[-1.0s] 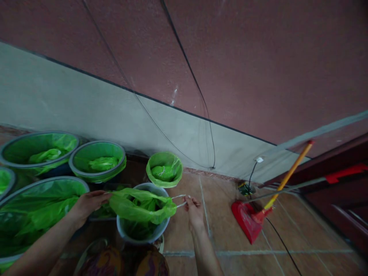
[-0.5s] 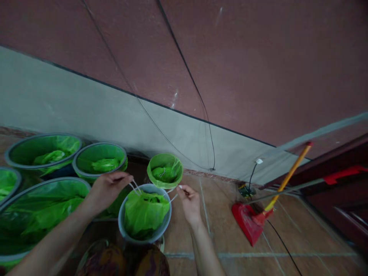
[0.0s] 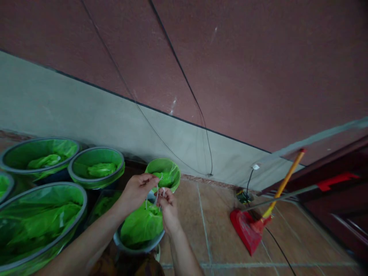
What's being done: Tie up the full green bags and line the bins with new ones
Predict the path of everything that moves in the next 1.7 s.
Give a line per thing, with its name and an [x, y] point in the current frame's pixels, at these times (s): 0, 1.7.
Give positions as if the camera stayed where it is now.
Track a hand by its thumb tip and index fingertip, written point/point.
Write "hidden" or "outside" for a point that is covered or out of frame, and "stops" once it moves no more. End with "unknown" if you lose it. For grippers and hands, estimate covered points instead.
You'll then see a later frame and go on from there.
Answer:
left hand: [159, 178]/[157, 186] [153, 197]/[149, 205]
right hand: [158, 196]/[159, 195] [152, 199]/[151, 196]

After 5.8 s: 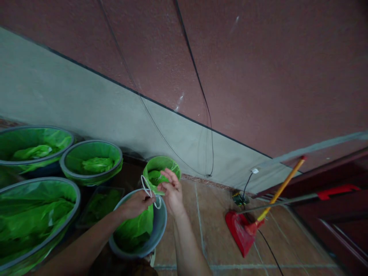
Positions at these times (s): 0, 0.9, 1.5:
left hand: [157, 199]/[152, 207] [154, 197]/[152, 198] [151, 199]/[151, 201]
right hand: [161, 187]/[161, 175] [147, 209]/[149, 205] [153, 216]/[150, 225]

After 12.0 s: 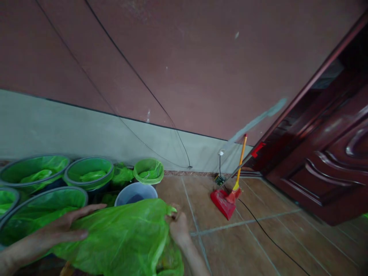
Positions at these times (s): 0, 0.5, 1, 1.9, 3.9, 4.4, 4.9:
empty green bin liner: [124, 238] [161, 194] [164, 183] [163, 199] [114, 198] [89, 217] [100, 233]
right hand: [163, 211]/[168, 202] [211, 166]/[208, 163] [206, 182]/[208, 172] [221, 185]/[221, 186] [146, 213]/[144, 205] [121, 191]/[97, 210] [115, 222]/[112, 211]

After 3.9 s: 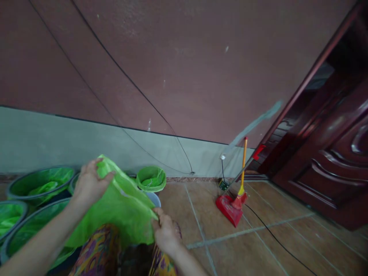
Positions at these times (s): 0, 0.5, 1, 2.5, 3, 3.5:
empty green bin liner: [118, 207] [95, 225] [105, 242] [109, 254] [106, 259] [108, 260]
left hand: [114, 174]/[106, 166] [124, 235]/[118, 229] [114, 224]/[105, 236] [111, 230]/[102, 243] [114, 232]/[108, 247] [116, 230]/[111, 246]
right hand: [149, 222]/[147, 213] [125, 199]/[103, 218] [120, 230]/[116, 219] [118, 229]/[113, 234] [127, 226]/[119, 223] [131, 218]/[125, 221]

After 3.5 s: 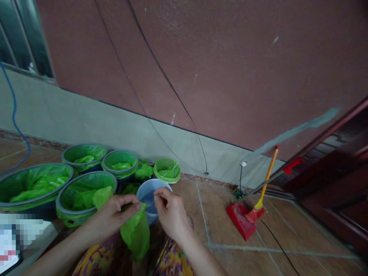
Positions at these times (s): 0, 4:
empty green bin liner: [135, 228] [140, 234]
left hand: [143, 205]/[137, 217] [114, 205]/[117, 204]

